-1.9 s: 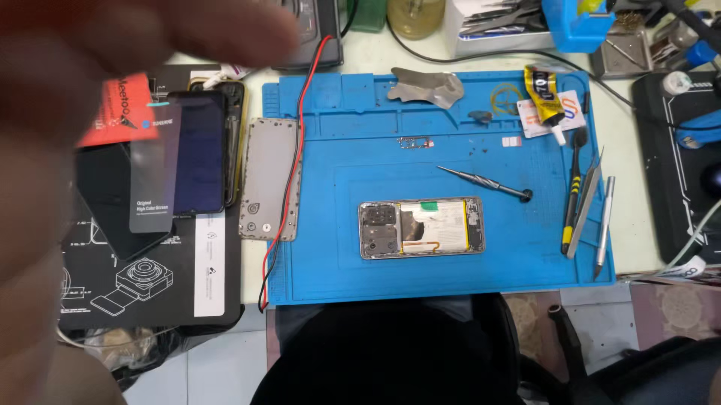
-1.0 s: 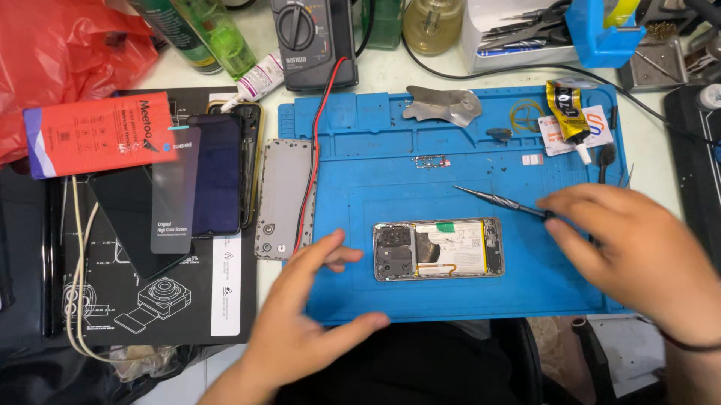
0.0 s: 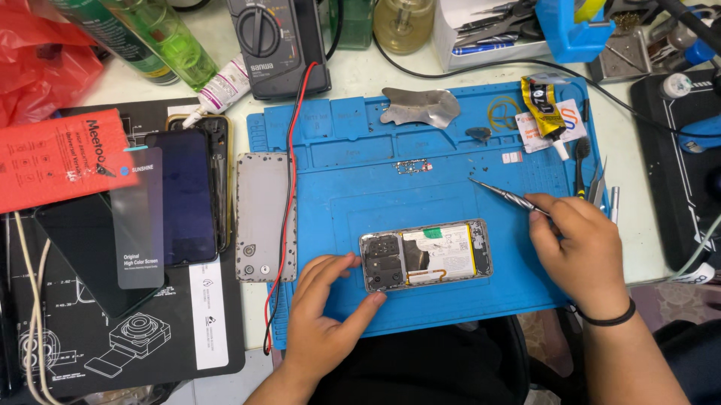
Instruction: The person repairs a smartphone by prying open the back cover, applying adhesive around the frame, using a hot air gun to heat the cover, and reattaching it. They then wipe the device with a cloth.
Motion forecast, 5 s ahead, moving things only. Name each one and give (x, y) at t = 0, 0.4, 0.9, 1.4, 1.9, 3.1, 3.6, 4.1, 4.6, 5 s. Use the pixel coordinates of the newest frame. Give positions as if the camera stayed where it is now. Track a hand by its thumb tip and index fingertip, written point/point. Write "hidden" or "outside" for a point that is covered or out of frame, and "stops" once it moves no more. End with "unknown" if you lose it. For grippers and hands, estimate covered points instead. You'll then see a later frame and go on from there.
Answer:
silver precision screwdriver: (518, 200) (517, 195) (503, 225) (495, 233) (506, 234) (501, 271) (423, 245) (398, 245) hidden hidden
left hand: (379, 296)/(354, 253) (412, 265)/(400, 234) (436, 237)/(410, 173) (438, 236)/(408, 163) (397, 235)/(386, 181) (432, 316)/(395, 241) (394, 293)/(322, 224) stops
right hand: (534, 214)/(530, 198) (536, 208)/(534, 193) (533, 238)/(522, 223) (519, 239)/(507, 227) (525, 245)/(519, 228) (534, 276)/(520, 254) (448, 260)/(444, 250) (414, 275)/(406, 252) (398, 271)/(399, 247) (400, 262)/(391, 243)

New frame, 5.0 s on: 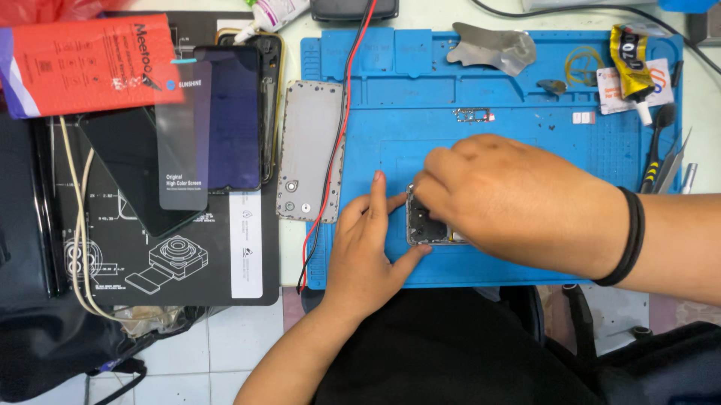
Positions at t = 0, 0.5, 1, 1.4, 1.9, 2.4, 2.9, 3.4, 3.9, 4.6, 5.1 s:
silver precision screwdriver: hidden hidden hidden hidden (522, 156) (508, 218) (501, 244) (516, 244) (514, 251) (450, 229) (427, 210)
left hand: (427, 251)/(377, 172) (424, 251)/(376, 177) (416, 251)/(370, 179) (423, 253)/(373, 180) (421, 246)/(385, 186) (435, 248)/(403, 159) (436, 260)/(405, 182) (434, 265)/(389, 180) (440, 268)/(408, 191) (430, 250)/(372, 174) (430, 244)/(374, 173)
right hand: (452, 220)/(445, 199) (437, 231)/(421, 201) (431, 224)/(440, 207) (456, 223)/(437, 207) (524, 165)/(533, 149) (522, 216)/(516, 210) (516, 257)/(519, 231) (534, 250)/(543, 227) (535, 257)/(537, 237) (465, 242)/(476, 225) (455, 242)/(437, 229)

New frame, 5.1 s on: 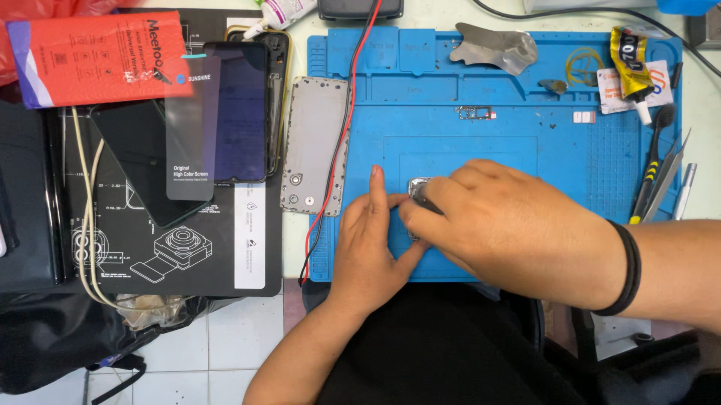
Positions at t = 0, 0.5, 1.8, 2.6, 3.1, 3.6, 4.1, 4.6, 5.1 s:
silver precision screwdriver: (426, 202) hidden hidden (594, 142) (520, 219) (520, 239) (603, 209) (582, 210) (582, 207)
left hand: (428, 239)/(373, 166) (411, 244)/(366, 173) (405, 247)/(366, 177) (410, 239)/(378, 180) (444, 225)/(360, 140) (446, 254)/(401, 159) (432, 257)/(371, 156) (423, 251)/(374, 161) (425, 252)/(376, 163)
right hand: (453, 235)/(435, 221) (433, 238)/(421, 228) (421, 251)/(428, 241) (603, 154)/(625, 135) (531, 230)/(542, 210) (530, 247)/(535, 233) (612, 222)/(621, 202) (589, 225)/(589, 208) (573, 221)/(585, 189)

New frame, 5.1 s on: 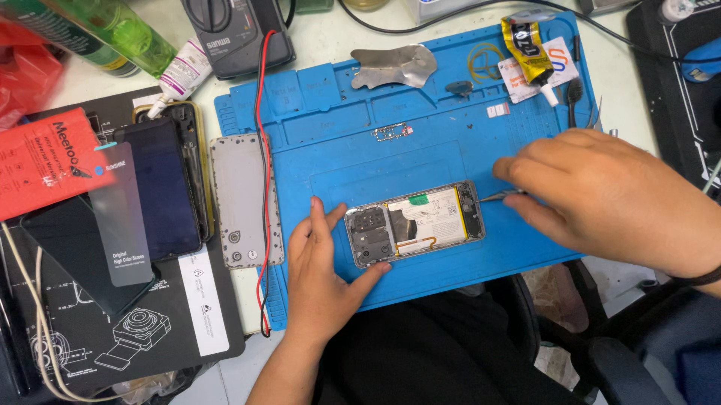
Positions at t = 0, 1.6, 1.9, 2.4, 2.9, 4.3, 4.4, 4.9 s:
silver precision screwdriver: (514, 195) hidden (518, 190) (517, 128) (452, 182) (455, 243) (453, 252) (448, 270)
left hand: (385, 268)/(310, 198) (406, 199)/(339, 131) (375, 269)/(312, 206) (358, 251)/(315, 206) (394, 209)/(347, 145) (397, 286)/(333, 217) (401, 298)/(336, 231) (401, 320)/(310, 244)
right hand: (509, 210)/(513, 177) (485, 202)/(490, 193) (518, 209)/(535, 188) (524, 138)/(541, 123) (464, 188)/(471, 173) (474, 249)/(470, 228) (473, 255)/(468, 235) (464, 273)/(461, 254)

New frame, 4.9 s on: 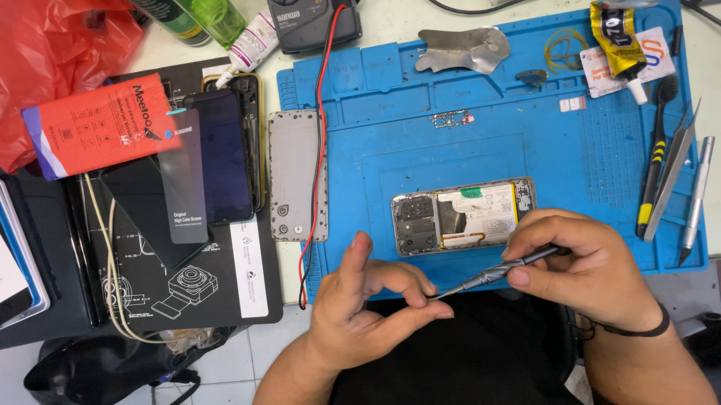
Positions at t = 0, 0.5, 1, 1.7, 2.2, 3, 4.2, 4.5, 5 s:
silver precision screwdriver: (496, 272) (501, 278) (616, 220) (572, 219) (570, 215) (563, 219) (496, 225) (493, 234) (497, 253)
left hand: (445, 317)/(365, 228) (460, 329)/(416, 246) (426, 263)/(360, 177) (423, 260)/(361, 180) (424, 263)/(363, 182) (424, 268)/(375, 185) (417, 257)/(366, 174) (421, 255)/(360, 169) (463, 296)/(388, 199)
right hand: (513, 278)/(512, 258) (518, 282)/(516, 261) (634, 233)/(654, 216) (578, 237)/(585, 213) (580, 232)/(574, 192) (583, 242)/(608, 224) (516, 233)/(513, 214) (507, 244)/(505, 224) (519, 251)/(514, 238)

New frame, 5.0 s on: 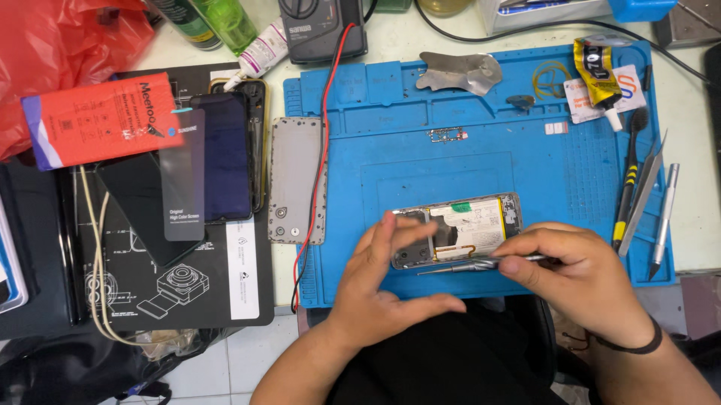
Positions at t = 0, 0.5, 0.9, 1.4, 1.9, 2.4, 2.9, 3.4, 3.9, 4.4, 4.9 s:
silver precision screwdriver: (484, 264) (576, 256) (560, 251) (562, 250) (554, 249) (546, 248) (538, 251) (498, 199) (469, 195) (489, 221) (544, 215)
left hand: (452, 304)/(387, 205) (421, 279)/(362, 194) (419, 275)/(366, 195) (418, 275)/(367, 194) (417, 270)/(364, 191) (413, 270)/(357, 192) (414, 272)/(346, 194) (418, 268)/(346, 192) (392, 239)/(348, 178) (417, 239)/(351, 152) (443, 270)/(398, 175)
right hand: (505, 263)/(500, 251) (589, 271)/(599, 258) (574, 270)/(583, 258) (568, 263)/(559, 229) (563, 264)/(561, 218) (556, 268)/(555, 239) (556, 278)/(568, 253) (508, 213)/(520, 192) (483, 205)/(485, 187) (498, 230)/(501, 211) (562, 228)/(559, 208)

